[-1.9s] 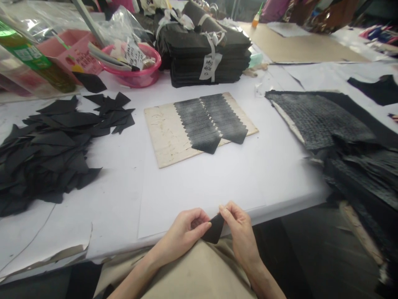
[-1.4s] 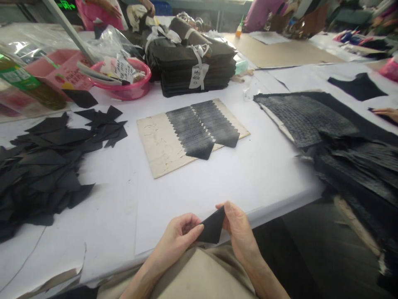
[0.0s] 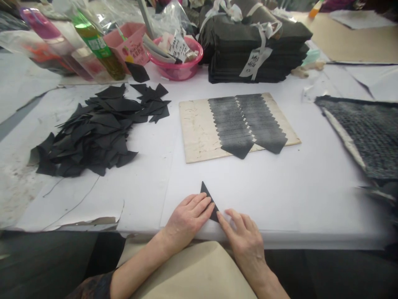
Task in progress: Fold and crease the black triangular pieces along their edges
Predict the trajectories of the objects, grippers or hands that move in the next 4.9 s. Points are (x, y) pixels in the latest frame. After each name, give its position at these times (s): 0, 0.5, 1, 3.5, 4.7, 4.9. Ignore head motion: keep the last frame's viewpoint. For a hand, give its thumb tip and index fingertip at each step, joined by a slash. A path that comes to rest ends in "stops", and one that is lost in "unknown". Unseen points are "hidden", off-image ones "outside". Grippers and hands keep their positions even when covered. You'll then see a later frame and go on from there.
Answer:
black triangular fabric piece: (239, 149) (239, 149) (239, 149) (239, 149) (269, 147) (266, 157)
left hand: (207, 213)/(215, 206) (208, 217)/(216, 212) (206, 217)/(212, 212) (198, 149)/(199, 151) (198, 156)/(201, 155) (200, 155)/(202, 155)
right hand: (229, 226)/(219, 213) (234, 236)/(230, 236) (222, 223)/(227, 226) (239, 174)/(237, 176) (287, 148)/(283, 148) (274, 163)/(275, 160)

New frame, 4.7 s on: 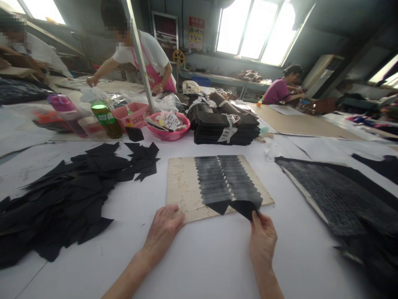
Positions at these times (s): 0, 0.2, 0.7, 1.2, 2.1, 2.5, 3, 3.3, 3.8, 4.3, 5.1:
black triangular fabric piece: (245, 208) (244, 224) (202, 285) (193, 292) (193, 298) (193, 298) outside outside outside outside outside
left hand: (180, 220)/(183, 219) (182, 220)/(184, 220) (173, 268)/(173, 271) (181, 284)/(179, 292) (181, 285)/(185, 280) (180, 287)/(184, 285) (179, 287)/(184, 279) (179, 287)/(184, 281) (180, 288)/(183, 281) (180, 290)/(184, 278) (167, 285)/(173, 272)
right hand: (259, 213)/(256, 211) (250, 232)/(251, 228) outside/(192, 298) (193, 278)/(193, 276) (193, 280)/(188, 282) (193, 286)/(186, 283) (194, 284)/(186, 282) (194, 284)/(186, 283) (192, 285)/(185, 280) (192, 287)/(185, 280) (180, 284)/(175, 278)

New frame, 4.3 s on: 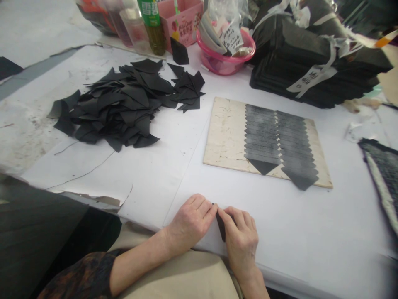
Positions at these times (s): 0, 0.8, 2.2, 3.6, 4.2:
black triangular fabric piece: (221, 223) (211, 219) (214, 224) (219, 225) (221, 225)
left hand: (213, 213)/(217, 208) (204, 206)/(209, 200) (208, 217)/(216, 210) (213, 223)/(220, 216) (215, 226)/(224, 218)
right hand: (225, 216)/(219, 209) (215, 210)/(211, 204) (222, 218)/(216, 212) (228, 227)/(225, 222) (235, 234)/(227, 226)

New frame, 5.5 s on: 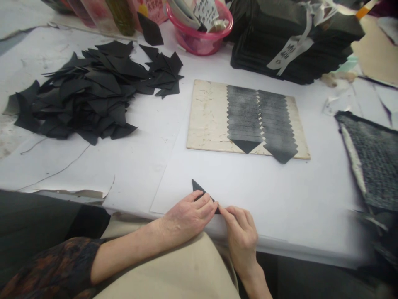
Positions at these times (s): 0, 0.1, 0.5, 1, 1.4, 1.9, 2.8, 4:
left hand: (209, 212)/(218, 206) (210, 212)/(218, 206) (211, 214)/(220, 208) (215, 216)/(219, 212) stops
right hand: (227, 216)/(220, 208) (228, 217)/(222, 210) (230, 219)/(222, 211) (233, 219)/(228, 214) (232, 220)/(226, 216) (232, 221)/(225, 214) (234, 224)/(227, 214) (227, 218)/(229, 219)

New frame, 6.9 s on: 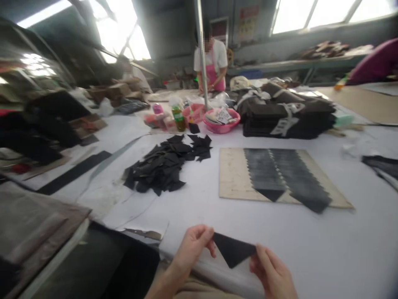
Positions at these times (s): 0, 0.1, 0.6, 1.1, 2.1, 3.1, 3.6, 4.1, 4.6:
black triangular fabric piece: (233, 249) (233, 252) (233, 253) (230, 254) (226, 224) hidden hidden hidden hidden
black triangular fabric piece: (271, 194) (271, 194) (271, 194) (271, 194) (271, 194) (270, 195) (270, 193) (291, 198) (258, 272)
left hand: (214, 229)/(214, 245) (217, 234)/(216, 243) (231, 248)/(225, 254) (233, 251)/(227, 253) (225, 218)/(222, 225) (237, 199)/(243, 201) (236, 198)/(242, 201) (237, 198)/(243, 201) (237, 213)/(237, 212)
right hand: (260, 249)/(254, 259) (260, 249)/(253, 258) (265, 248)/(249, 248) (245, 250)/(244, 258) (254, 237)/(246, 241) (271, 192)/(269, 188) (273, 192)/(272, 191) (297, 200)/(298, 201) (262, 268)/(253, 248)

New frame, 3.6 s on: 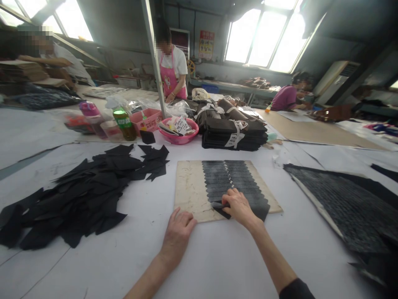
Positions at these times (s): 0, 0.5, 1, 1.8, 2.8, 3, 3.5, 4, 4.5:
black triangular fabric piece: (223, 208) (238, 216) outside outside outside stops
left hand: (189, 222)/(196, 224) (191, 223)/(197, 225) (188, 246)/(188, 245) (192, 297)/outside outside/(190, 293) outside/(189, 295) outside/(189, 292) stops
right hand: (226, 206)/(225, 206) (243, 217)/(245, 217) outside/(205, 286) (202, 298)/(203, 296) outside/(194, 293) outside/(194, 293) outside/(195, 291) outside/(194, 292) outside/(194, 292)

